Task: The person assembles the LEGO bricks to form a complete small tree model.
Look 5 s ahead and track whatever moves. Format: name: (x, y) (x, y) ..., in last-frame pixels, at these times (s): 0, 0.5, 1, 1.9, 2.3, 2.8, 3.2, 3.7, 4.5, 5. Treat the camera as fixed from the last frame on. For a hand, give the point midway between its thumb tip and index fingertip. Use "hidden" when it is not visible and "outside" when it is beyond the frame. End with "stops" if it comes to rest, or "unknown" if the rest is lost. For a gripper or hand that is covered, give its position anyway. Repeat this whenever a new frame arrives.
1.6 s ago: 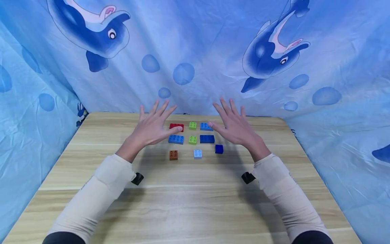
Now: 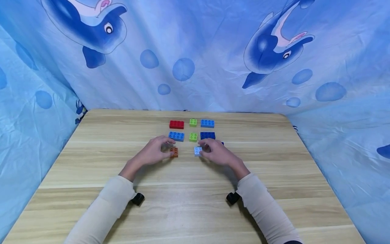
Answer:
brown square brick: (174, 152) (174, 152) (176, 153) (185, 158) stops
pale blue square brick: (198, 151) (197, 151) (196, 151) (185, 152) stops
left hand: (169, 149) (168, 153) (170, 154) (179, 156) stops
right hand: (195, 149) (195, 152) (193, 151) (183, 153) (182, 153) (182, 153) (183, 153) (183, 153) (217, 142) (220, 146)

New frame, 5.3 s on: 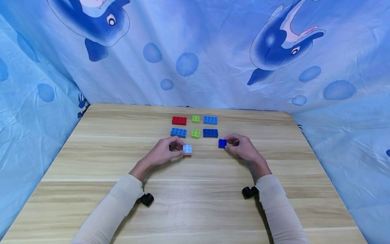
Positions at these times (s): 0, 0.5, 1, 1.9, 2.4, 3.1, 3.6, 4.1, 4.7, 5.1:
dark blue square brick: (222, 144) (213, 142) (196, 143) (188, 147) stops
left hand: (180, 151) (180, 151) (181, 151) (180, 151) (182, 146) (182, 147) (182, 146) (179, 129) (180, 131) (179, 132)
right hand: (222, 144) (212, 142) (196, 143) (186, 147) stops

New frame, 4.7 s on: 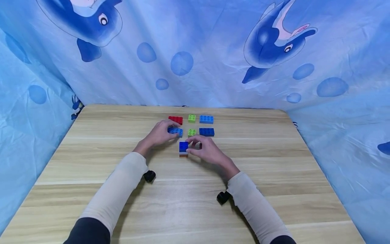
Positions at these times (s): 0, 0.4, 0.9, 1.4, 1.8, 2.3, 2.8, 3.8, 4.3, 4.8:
blue rectangular brick: (175, 132) (175, 132) (171, 132) (172, 141) (174, 143) stops
left hand: (175, 131) (175, 132) (172, 132) (174, 141) (176, 143) stops

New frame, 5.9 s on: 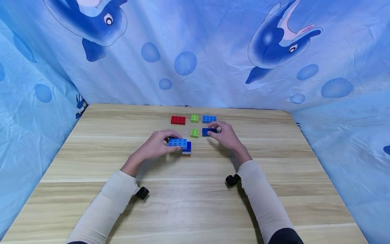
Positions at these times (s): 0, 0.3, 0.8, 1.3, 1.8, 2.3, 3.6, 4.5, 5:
navy rectangular brick: (210, 132) (209, 132) (209, 132) (208, 134) (200, 140) (196, 143) stops
right hand: (204, 130) (205, 130) (205, 132) (203, 134) (193, 140) (190, 144) (186, 143) (187, 144) (192, 136)

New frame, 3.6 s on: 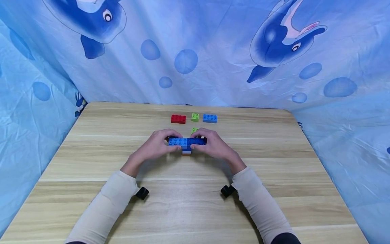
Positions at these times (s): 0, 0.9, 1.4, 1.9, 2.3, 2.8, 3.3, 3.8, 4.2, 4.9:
blue rectangular brick: (210, 118) (210, 118) (210, 118) (210, 118) (210, 118) (209, 118) (210, 117) (205, 118) (196, 127) (183, 140)
right hand: (186, 143) (187, 144) (192, 136) (203, 120) (207, 115) (209, 118) (210, 117) (204, 118) (196, 127) (182, 140)

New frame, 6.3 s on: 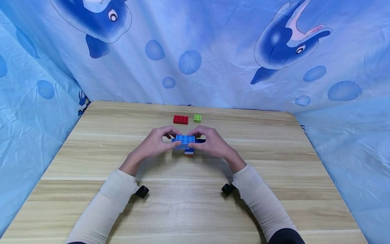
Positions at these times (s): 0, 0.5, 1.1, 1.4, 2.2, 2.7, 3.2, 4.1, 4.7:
brown square brick: (189, 155) (189, 155) (188, 155) (189, 155) (187, 156) (182, 156) (180, 156) (183, 155) (183, 155)
pale blue square brick: (189, 153) (189, 153) (188, 153) (189, 153) (187, 154) (182, 154) (180, 154) (183, 153) (183, 153)
dark blue square brick: (189, 150) (189, 150) (188, 151) (189, 151) (187, 152) (182, 151) (180, 151) (183, 151) (183, 151)
navy rectangular brick: (199, 142) (199, 141) (199, 142) (200, 142) (198, 145) (193, 145) (191, 145) (194, 145) (194, 148)
blue rectangular brick: (185, 140) (185, 141) (185, 141) (185, 141) (183, 142) (177, 141) (175, 141) (178, 141) (178, 140)
lime green square brick: (197, 134) (197, 134) (197, 134) (197, 134) (197, 134) (197, 134) (198, 133) (199, 135) (193, 141)
left hand: (177, 140) (177, 141) (177, 141) (177, 141) (174, 143) (169, 143) (166, 143) (169, 143) (170, 143)
right hand: (184, 142) (184, 142) (184, 142) (185, 142) (196, 132) (196, 131) (196, 133) (197, 135) (191, 141)

